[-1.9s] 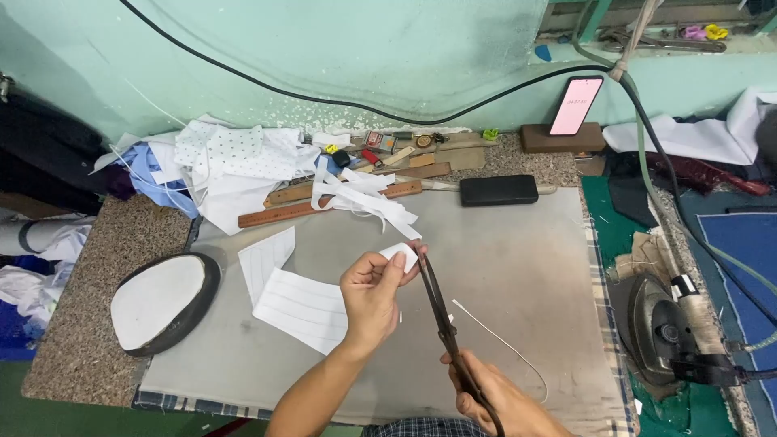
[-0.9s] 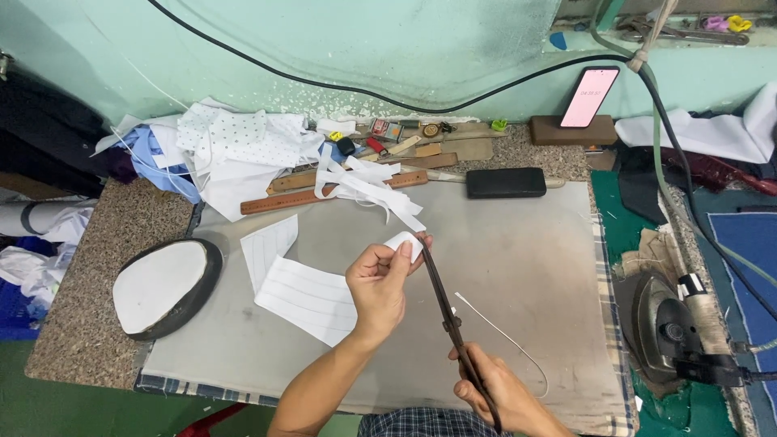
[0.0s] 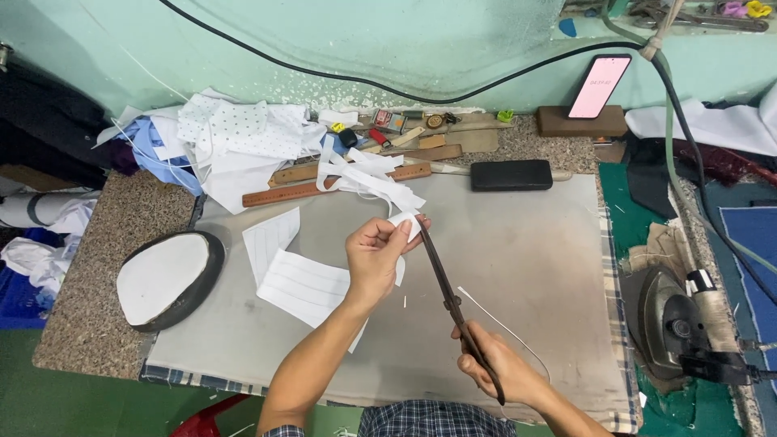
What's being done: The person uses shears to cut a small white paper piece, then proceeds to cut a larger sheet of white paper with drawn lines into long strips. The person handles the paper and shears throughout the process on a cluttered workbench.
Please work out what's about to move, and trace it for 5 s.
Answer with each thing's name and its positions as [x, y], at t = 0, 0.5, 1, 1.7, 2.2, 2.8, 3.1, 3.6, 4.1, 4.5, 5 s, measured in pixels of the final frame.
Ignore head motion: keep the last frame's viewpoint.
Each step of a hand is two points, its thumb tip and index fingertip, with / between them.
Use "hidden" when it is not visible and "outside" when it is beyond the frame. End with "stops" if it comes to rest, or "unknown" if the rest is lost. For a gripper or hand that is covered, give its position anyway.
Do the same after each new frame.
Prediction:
large dark metal shears: [452, 302] [455, 305] [455, 305] [470, 297] [513, 259] [463, 306] [452, 317] [451, 317] [453, 316] [459, 320] [463, 318]
narrow white paper strip: [406, 225] [407, 227] [406, 227] [404, 248] [428, 286] [388, 251] [389, 244] [386, 243] [388, 243] stops
left hand: [408, 224]/[400, 243] [408, 229]/[400, 247] [408, 229]/[401, 247] [401, 251]/[412, 268] [441, 302]/[436, 258] [408, 251]/[413, 238] [407, 242]/[414, 235] [405, 242]/[411, 240] [407, 243]/[413, 242] [410, 244]/[416, 241] [412, 245]/[420, 241]
right hand: [455, 353]/[452, 348] [456, 357]/[456, 348] [457, 360]/[457, 347] [452, 350]/[458, 332] [456, 301]/[477, 284] [479, 366]/[451, 334] [467, 369]/[448, 353] [458, 366]/[450, 357] [462, 373]/[452, 358] [472, 383]/[457, 365] [471, 371]/[464, 360]

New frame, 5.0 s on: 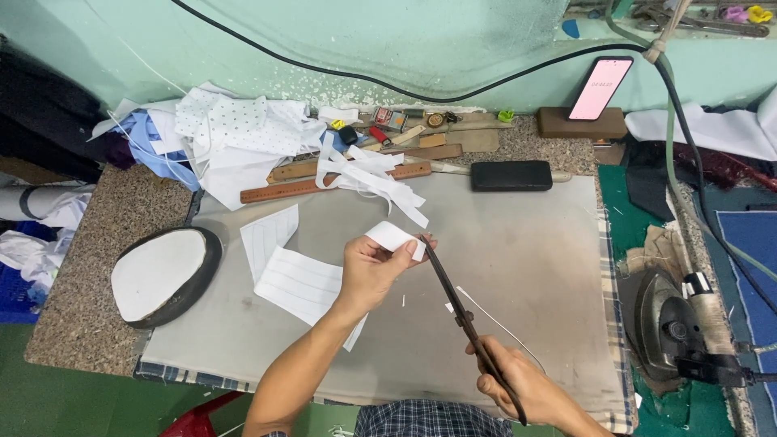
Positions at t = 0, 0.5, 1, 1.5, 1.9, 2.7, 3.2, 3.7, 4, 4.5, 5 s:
large dark metal shears: [464, 318] [464, 318] [468, 321] [469, 321] [445, 320] [555, 293] [495, 282] [498, 262] [494, 268] [446, 325] [443, 323]
narrow white paper strip: [393, 238] [393, 238] [396, 237] [398, 237] [386, 243] [433, 305] [402, 312] [430, 317] [435, 300] [413, 251] [410, 260]
left hand: [415, 244]/[423, 240] [416, 245]/[424, 241] [418, 247]/[426, 248] [419, 247]/[422, 253] [400, 241]/[410, 238] [377, 259]/[395, 259] [394, 252]/[402, 257] [409, 280]/[422, 279] [437, 307]/[432, 310] [407, 247]/[408, 254] [410, 252]/[407, 260]
right hand: [472, 371]/[464, 360] [472, 373]/[468, 363] [486, 372]/[472, 365] [478, 370]/[473, 366] [455, 377]/[437, 356] [495, 321]/[519, 310] [470, 332]/[480, 317] [450, 318]/[470, 297] [459, 321]/[470, 301] [464, 383]/[437, 354] [458, 378]/[439, 359]

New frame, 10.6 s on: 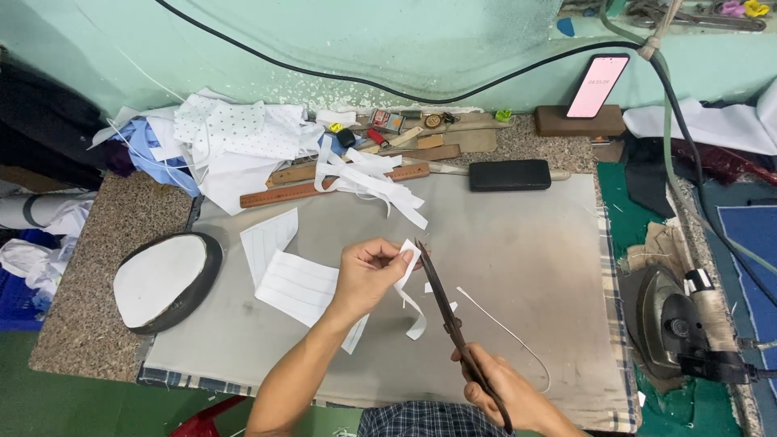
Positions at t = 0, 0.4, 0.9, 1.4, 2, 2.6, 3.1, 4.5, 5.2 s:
right hand: [472, 388]/[450, 369] [466, 378]/[453, 369] [466, 377]/[457, 374] [473, 384]/[455, 371] [471, 381]/[459, 371] [476, 384]/[458, 371] [461, 377]/[461, 370] [453, 380]/[441, 372] [459, 385]/[447, 373]

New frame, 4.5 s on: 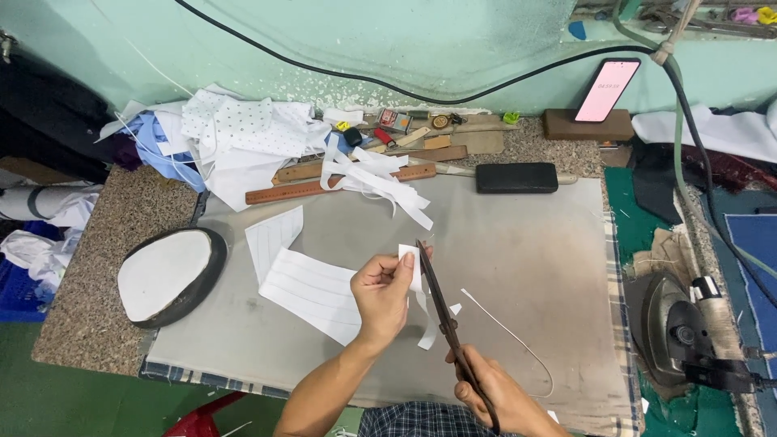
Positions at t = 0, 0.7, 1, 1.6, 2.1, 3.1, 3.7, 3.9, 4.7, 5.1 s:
large dark metal shears: [448, 327] [450, 326] [456, 327] [458, 326] [459, 326] [541, 273] [522, 260] stops
narrow white paper strip: [415, 276] [416, 276] [412, 275] [413, 278] [413, 278] [339, 267] [351, 287] [355, 285] [356, 287] [394, 359]
long thread-like white trimming: [514, 335] [514, 335] [514, 335] [514, 335] [514, 335] [514, 335] [514, 335] [534, 357] hidden hidden
small white paper offcut: [455, 308] [455, 308] [455, 308] [455, 308] [455, 308] [455, 308] [455, 308] [494, 325] hidden hidden
small white paper offcut: [433, 288] [433, 288] [433, 288] [433, 288] [433, 288] [433, 288] [433, 288] [453, 305] [456, 310] hidden
left hand: [408, 258]/[406, 274] [412, 256]/[411, 275] [413, 256]/[406, 272] [416, 258]/[408, 272] [418, 258]/[412, 271] [266, 243]/[275, 249] [345, 288]/[349, 292] [345, 290]/[349, 294] [336, 293]/[342, 297] [442, 413]/[446, 404]
right hand: [458, 382]/[446, 373] [463, 387]/[452, 374] [465, 386]/[455, 376] [472, 378]/[460, 374] [465, 380]/[461, 375] [522, 308]/[546, 292] [387, 291]/[391, 270] [461, 320]/[470, 304] [452, 331]/[466, 307] [441, 370]/[402, 393]

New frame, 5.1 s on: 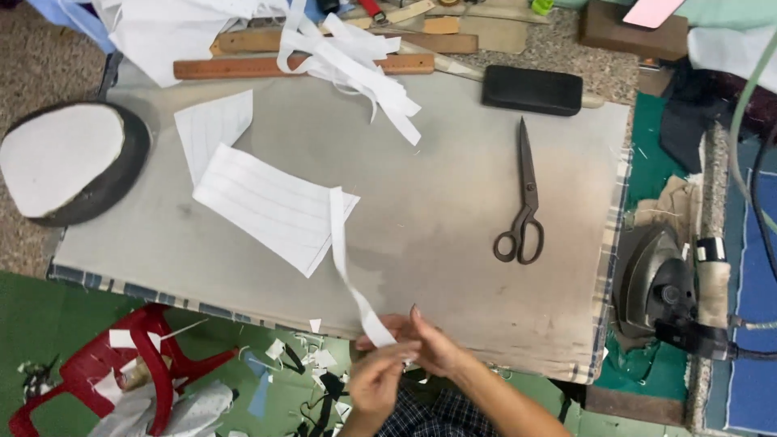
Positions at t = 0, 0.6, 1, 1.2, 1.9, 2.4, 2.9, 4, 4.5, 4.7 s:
narrow white paper strip: [356, 295] [398, 316] [370, 301] [355, 263] [403, 287] [381, 276] [450, 294] [423, 248] [409, 248] [363, 221]
left hand: [404, 359]/[410, 351] [381, 306]/[406, 299] [288, 246]/[293, 253] [337, 232]/[337, 238] [403, 278]/[395, 285] [417, 315]/[416, 314] [441, 363]/[447, 366] [448, 287]/[461, 277] [422, 256]/[415, 253] [369, 224]/[372, 219]
right hand: [411, 315]/[361, 331] [424, 362]/[416, 362] [471, 339]/[448, 329] [428, 293]/[417, 287] [450, 298]/[444, 287] [413, 333]/[422, 286] [501, 205]/[495, 203] [491, 286]/[497, 269] [496, 281]/[504, 269] [498, 280]/[506, 267]

